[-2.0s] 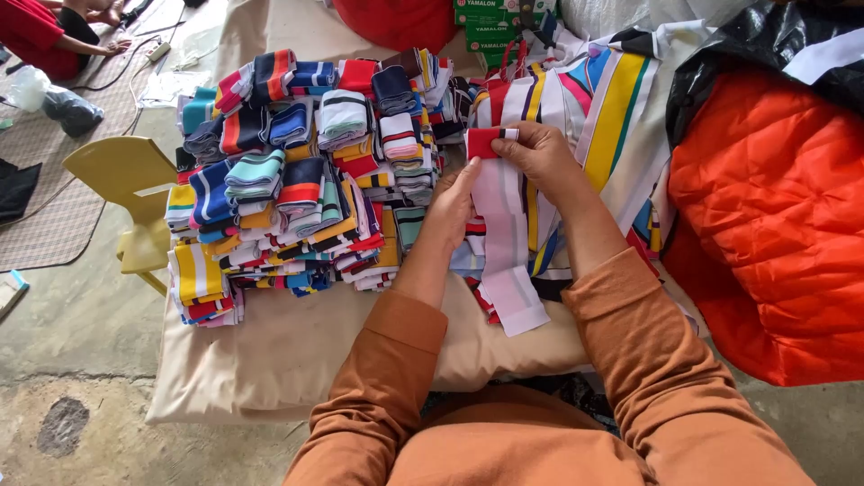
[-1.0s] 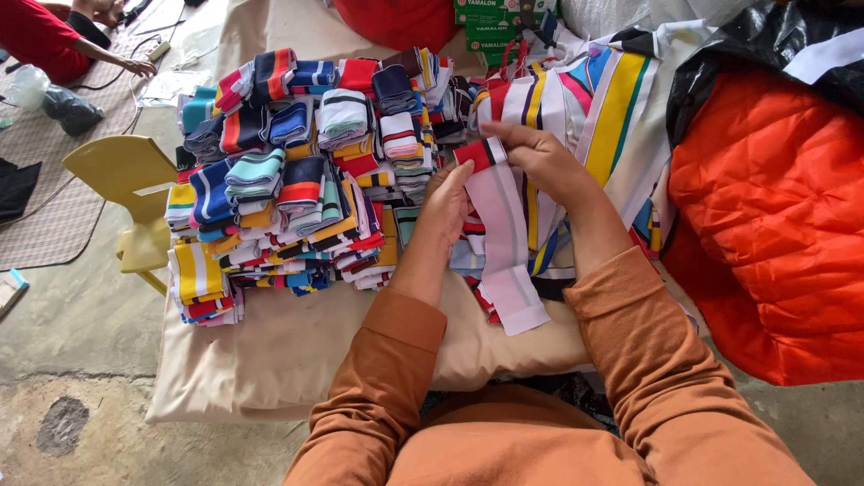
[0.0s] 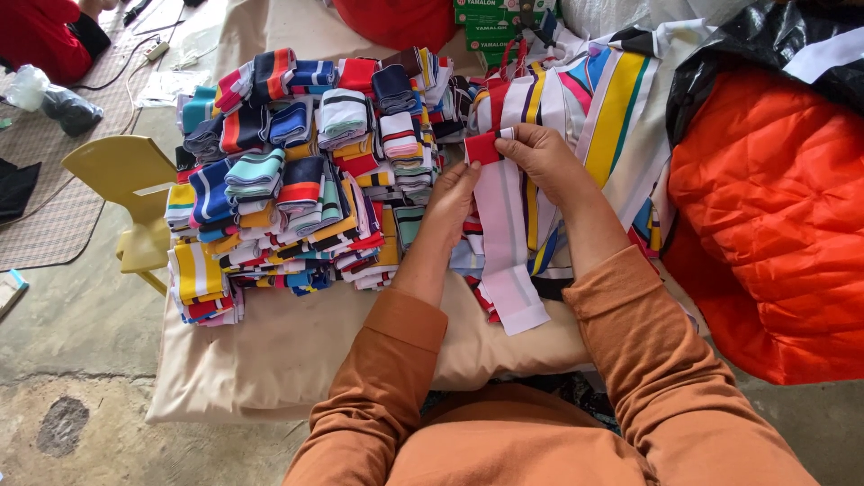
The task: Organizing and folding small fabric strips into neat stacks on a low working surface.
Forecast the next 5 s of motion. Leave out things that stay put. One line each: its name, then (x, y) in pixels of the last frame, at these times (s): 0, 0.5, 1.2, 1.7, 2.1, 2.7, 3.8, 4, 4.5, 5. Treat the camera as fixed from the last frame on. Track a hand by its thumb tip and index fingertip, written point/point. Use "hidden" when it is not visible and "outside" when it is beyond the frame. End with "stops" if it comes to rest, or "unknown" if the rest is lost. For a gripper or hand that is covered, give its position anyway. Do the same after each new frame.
left hand: (477, 160)/(485, 154) (480, 161)/(488, 174) (468, 161)/(476, 165) (475, 155)/(480, 152) (459, 149)/(476, 156) (460, 149)/(481, 162) (443, 150)/(474, 153) (461, 154)/(476, 157) (476, 156)/(481, 151) (487, 162)/(492, 166)
right hand: (491, 141)/(487, 143) (495, 144)/(487, 141) (503, 166)/(479, 147) (489, 153)/(481, 154) (494, 146)/(484, 150) (496, 139)/(488, 150) (497, 162)/(479, 144) (499, 165)/(476, 142) (490, 149)/(485, 148) (495, 136)/(500, 133)

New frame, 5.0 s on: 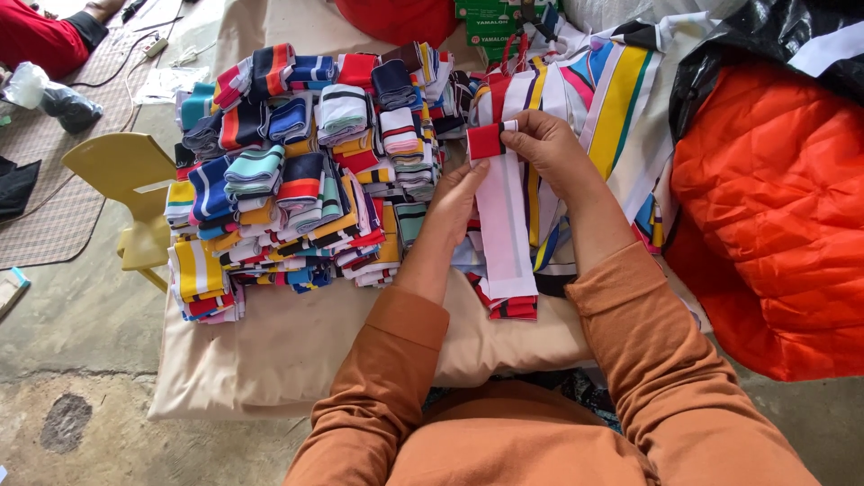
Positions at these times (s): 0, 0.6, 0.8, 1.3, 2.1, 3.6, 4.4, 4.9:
red fabric strip with black and white edge: (501, 203) (497, 199) (495, 194) (495, 193) (495, 183) (494, 180) (487, 174) (485, 173)
left hand: (488, 159)/(493, 162) (458, 144)/(481, 145) (472, 156)/(477, 147) (476, 156)/(480, 145) (480, 152)/(489, 160) (485, 157)/(487, 158) (468, 158)/(476, 154) (474, 154)/(479, 154)
right hand: (495, 132)/(500, 129) (501, 157)/(489, 141) (511, 149)/(487, 125) (492, 136)/(480, 129) (492, 142)/(486, 135) (490, 139)/(496, 145) (494, 157)/(491, 143) (514, 160)/(486, 141)

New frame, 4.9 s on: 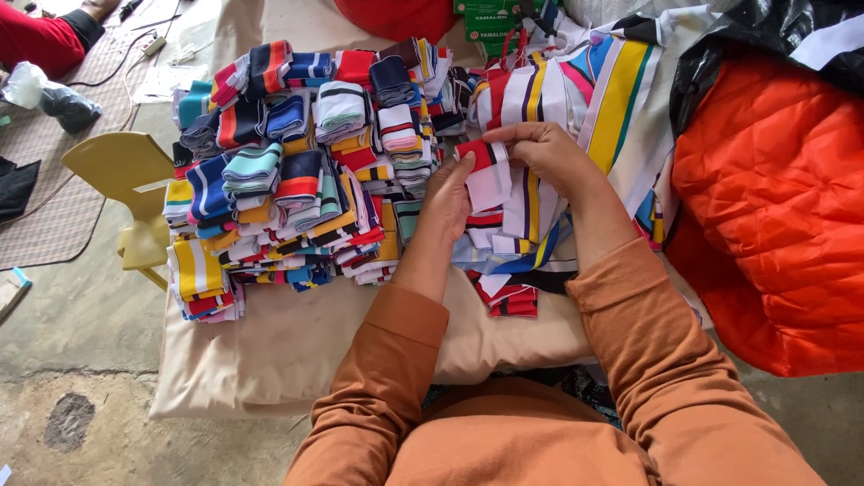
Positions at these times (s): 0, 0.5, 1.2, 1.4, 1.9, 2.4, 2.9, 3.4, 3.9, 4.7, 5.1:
red fabric strip with black and white edge: (485, 170) (484, 162) (488, 162) (488, 158) (487, 162) (483, 167) (489, 158) (488, 163) (483, 161) (488, 150) (486, 165)
left hand: (474, 150)/(479, 151) (474, 147)/(481, 143) (478, 150)/(483, 142) (482, 152)/(483, 143) (472, 158)/(482, 161) (464, 156)/(478, 159) (481, 156)/(486, 151) (456, 145)/(480, 145) (473, 159)/(463, 135) (466, 159)/(460, 140) (445, 155)/(446, 124)
right hand: (514, 157)/(486, 137) (500, 138)/(490, 116) (491, 150)/(488, 145) (491, 141)/(493, 137) (486, 153)/(486, 143) (506, 160)/(486, 146) (493, 154)/(486, 141) (499, 160)/(490, 142) (492, 141)/(487, 145) (494, 143)/(489, 131) (491, 165)/(485, 152)

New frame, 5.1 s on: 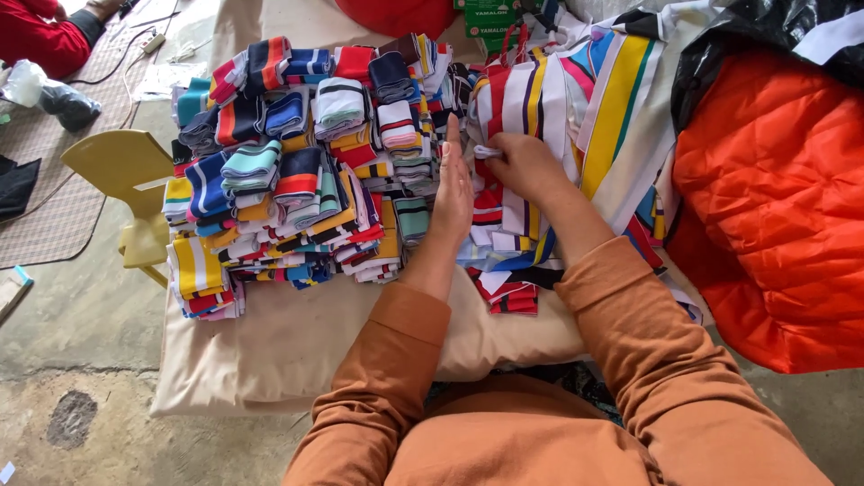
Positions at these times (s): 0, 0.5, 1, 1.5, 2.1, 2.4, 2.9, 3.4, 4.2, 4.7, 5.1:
red fabric strip with black and white edge: (486, 162) (483, 164) (489, 150) (478, 145) (462, 159) (418, 208) (412, 212) stops
left hand: (445, 152)/(446, 121) (446, 152)/(441, 122) (482, 158)/(483, 143) (473, 153)/(473, 139) (522, 191)/(513, 182) (528, 202)/(517, 174) (540, 209)/(534, 161) stops
right hand: (491, 161)/(486, 148) (489, 164)/(485, 155) (495, 152)/(485, 144) (478, 139)/(479, 143) (463, 156)/(459, 155) (424, 204)/(424, 205) (416, 211)/(414, 198) (419, 215)/(422, 191) (420, 224)/(423, 200) (418, 223)/(416, 206) (422, 221)/(417, 205)

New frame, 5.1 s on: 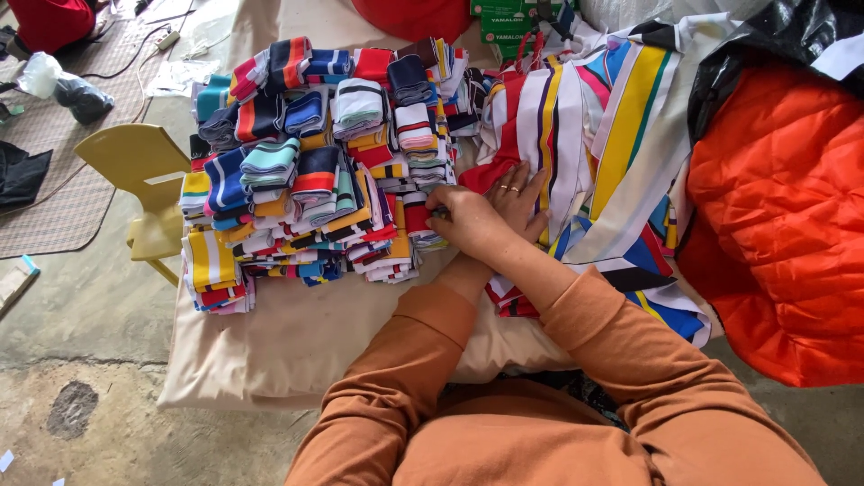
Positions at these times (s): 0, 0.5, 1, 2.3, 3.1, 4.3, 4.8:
red fabric strip with pale pink back: (508, 142) (508, 142) (508, 142) (500, 156) (492, 143) (484, 156) (509, 138)
left hand: (549, 215)/(546, 170) (549, 214)/(546, 169) (548, 218)/(544, 168) (487, 168)/(487, 141) (486, 173)/(471, 135) (482, 168)/(484, 144) (477, 166)/(492, 153)
right hand: (431, 223)/(427, 207) (432, 218)/(426, 210) (439, 188)/(438, 192) (506, 151)/(497, 151) (511, 124)/(500, 129) (485, 174)/(478, 168) (539, 115)/(524, 93)

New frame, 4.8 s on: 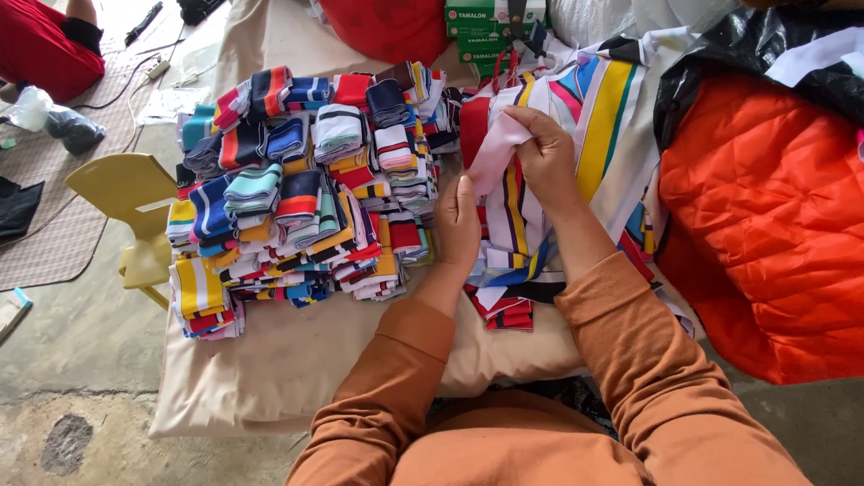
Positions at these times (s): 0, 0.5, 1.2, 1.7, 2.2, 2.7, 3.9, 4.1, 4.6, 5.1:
red fabric strip with pale pink back: (491, 154) (483, 169) (486, 178) (501, 181) (487, 195) (484, 197) (485, 188) (490, 191) stops
left hand: (462, 183)/(476, 169) (488, 179)/(497, 189) (486, 190)/(474, 157) (496, 186)/(509, 181) (472, 176)/(489, 176) (461, 176)/(480, 171) (466, 177)/(482, 174) (474, 180)/(490, 178) (490, 182)/(503, 183) (487, 180)/(501, 191)
right hand: (519, 131)/(502, 111) (497, 157)/(469, 138) (489, 151)/(486, 164) (498, 142)/(499, 137) (481, 165)/(480, 164) (480, 184)/(474, 180) (495, 147)/(488, 157) (483, 160)/(480, 167) (491, 146)/(491, 147) (487, 146)/(490, 146)

